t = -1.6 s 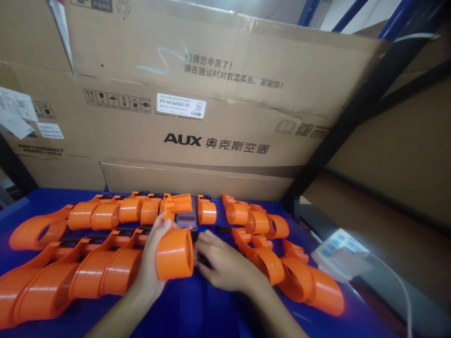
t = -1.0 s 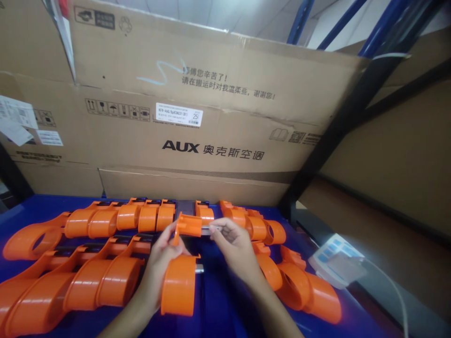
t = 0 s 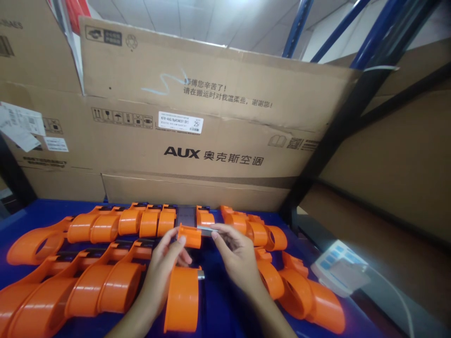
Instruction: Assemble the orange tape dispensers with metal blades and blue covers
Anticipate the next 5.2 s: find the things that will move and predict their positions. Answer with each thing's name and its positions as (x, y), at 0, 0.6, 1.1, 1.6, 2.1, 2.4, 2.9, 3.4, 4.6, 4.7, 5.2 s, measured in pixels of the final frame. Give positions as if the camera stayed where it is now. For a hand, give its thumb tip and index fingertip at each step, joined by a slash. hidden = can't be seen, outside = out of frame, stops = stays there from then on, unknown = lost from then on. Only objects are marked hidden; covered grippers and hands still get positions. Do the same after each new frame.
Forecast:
orange tape dispenser body: (183, 284) (180, 280) (178, 284) (169, 279) (187, 291) (192, 295) (191, 295) (187, 289) stops
metal cutter blade: (205, 230) (198, 224) (189, 226) (179, 219) (189, 228) (195, 232) (193, 231) (185, 227) (186, 230) (185, 228) (189, 231)
black plastic blade cover: hidden hidden hidden hidden (212, 233) (200, 238) (196, 238) (185, 232) (187, 236) (186, 235) (189, 238)
small blue side cap: hidden hidden hidden hidden hidden hidden hidden hidden (206, 232) (205, 233) (203, 243)
left hand: (184, 234)/(184, 232) (181, 232)/(183, 242) (181, 233)/(182, 246) (174, 228)/(173, 246) (187, 239)/(183, 230) (193, 244)/(188, 232) (194, 245)/(192, 234) (187, 242)/(184, 239) (190, 239)/(188, 236) stops
right hand: (213, 231)/(210, 227) (210, 234)/(206, 223) (204, 240)/(197, 231) (195, 269)/(194, 265) (216, 237)/(215, 229) (210, 243)/(205, 234) (205, 243)/(199, 228) (203, 249)/(200, 251) (208, 238)/(207, 234) (206, 239)/(207, 236) (204, 245)/(207, 252)

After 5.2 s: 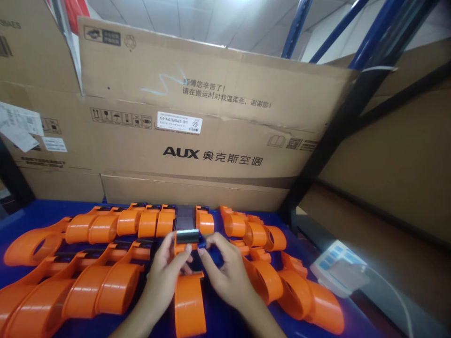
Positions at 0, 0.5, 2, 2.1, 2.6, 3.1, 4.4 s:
orange tape dispenser body: (188, 292) (188, 293) (180, 289) (181, 289) (183, 290) (186, 300) (202, 279)
small blue side cap: (202, 244) (200, 245) (180, 239) (181, 239) (183, 242) (194, 253) (185, 246)
left hand: (189, 243)/(186, 236) (192, 243)/(189, 235) (181, 234)/(188, 230) (181, 234)/(188, 230) (185, 235)/(193, 234) (194, 246)/(202, 241) (187, 245)/(185, 227)
right hand: (203, 246)/(206, 253) (203, 250)/(203, 258) (210, 262)/(206, 268) (212, 276)/(205, 278) (213, 275)/(204, 279) (214, 250)/(218, 256) (214, 243)/(210, 225)

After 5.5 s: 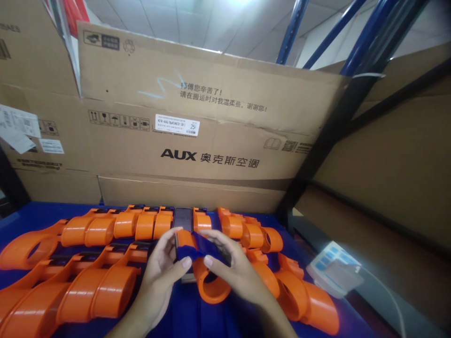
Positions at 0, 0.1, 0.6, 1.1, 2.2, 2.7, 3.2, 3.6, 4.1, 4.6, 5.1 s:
orange tape dispenser body: (203, 268) (203, 268) (177, 249) (176, 248) (193, 245) (224, 215) (223, 216) (220, 218) (220, 224) stops
blue plastic cover plate: (206, 249) (206, 248) (200, 254) (199, 255) (180, 231) hidden hidden hidden hidden hidden hidden
left hand: (189, 254)/(181, 226) (189, 255)/(181, 225) (187, 247)/(176, 227) (186, 248)/(174, 232) (159, 229)/(162, 232) (167, 234)/(173, 237) (163, 233)/(173, 242) (164, 236)/(175, 243) (168, 239)/(177, 246) (174, 242)/(182, 249) (175, 240)/(182, 246)
right hand: (206, 255)/(203, 229) (204, 255)/(202, 231) (195, 265)/(196, 233) (193, 267)/(193, 235) (202, 267)/(207, 233) (222, 219)/(225, 219) (217, 221)/(223, 224) (218, 221)/(220, 223) (227, 225)/(228, 215) (243, 230)/(234, 210) (246, 230)/(229, 215)

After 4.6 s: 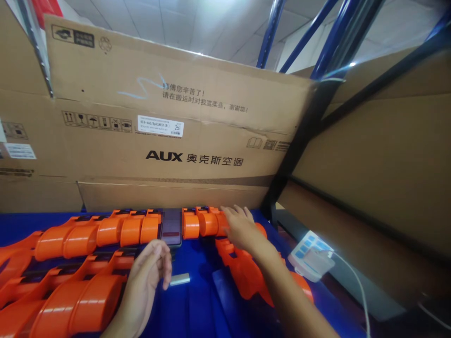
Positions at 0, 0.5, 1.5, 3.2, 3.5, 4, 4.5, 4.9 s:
orange tape dispenser body: (221, 222) (218, 218) (149, 269) (133, 268) (134, 267) (146, 273) stops
metal cutter blade: (180, 279) (180, 279) (180, 279) (180, 279) (180, 279) (180, 279) (175, 268) (179, 269)
left hand: (159, 245)/(167, 252) (160, 244)/(168, 249) (151, 236)/(165, 247) (134, 234)/(146, 241) (133, 233)/(146, 241) (150, 233)/(163, 255) (148, 234)/(162, 256) (152, 236)/(164, 259)
right hand: (229, 227)/(220, 209) (231, 227)/(216, 214) (212, 244)/(207, 247) (171, 264)/(166, 249) (172, 262)/(169, 259) (182, 280)/(181, 279) (182, 272)/(178, 271) (184, 270)/(182, 270)

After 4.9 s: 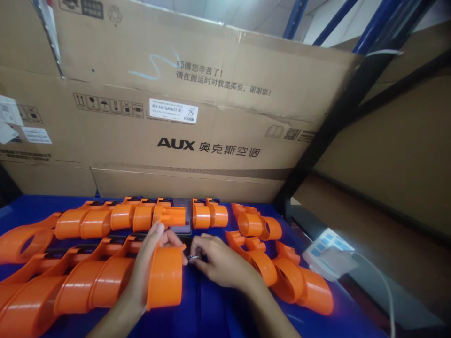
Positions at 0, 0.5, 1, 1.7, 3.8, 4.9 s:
orange tape dispenser body: (165, 265) (165, 264) (165, 264) (167, 264) (177, 268) (183, 276)
metal cutter blade: (193, 257) (187, 261) (190, 258) (201, 242) (183, 216) (182, 219)
left hand: (165, 223)/(178, 246) (166, 222)/(179, 244) (166, 222)/(179, 245) (168, 224)/(180, 245) (174, 226)/(181, 245) (185, 231)/(185, 230)
right hand: (196, 258)/(195, 258) (194, 265)/(187, 266) (194, 257)/(190, 260) (192, 242)/(198, 248) (203, 229)/(197, 234) (204, 229)/(202, 220)

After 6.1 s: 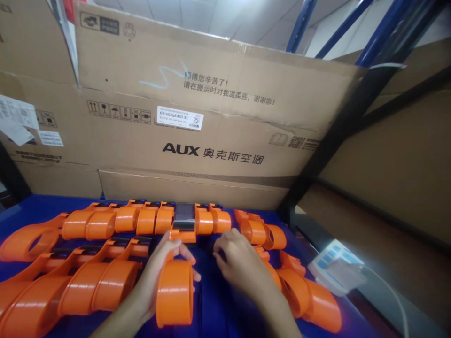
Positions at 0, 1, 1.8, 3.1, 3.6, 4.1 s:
orange tape dispenser body: (175, 282) (175, 281) (172, 276) (180, 289) stops
small blue side cap: hidden hidden hidden (206, 231) (200, 240) (196, 242)
left hand: (179, 239)/(187, 257) (181, 236)/(185, 253) (178, 232)/(179, 246) (188, 238)/(186, 234) stops
right hand: (219, 249)/(217, 254) (208, 255)/(214, 258) (205, 260)/(208, 259) (208, 231)/(210, 235) (202, 242)/(204, 251) (198, 245)/(202, 253)

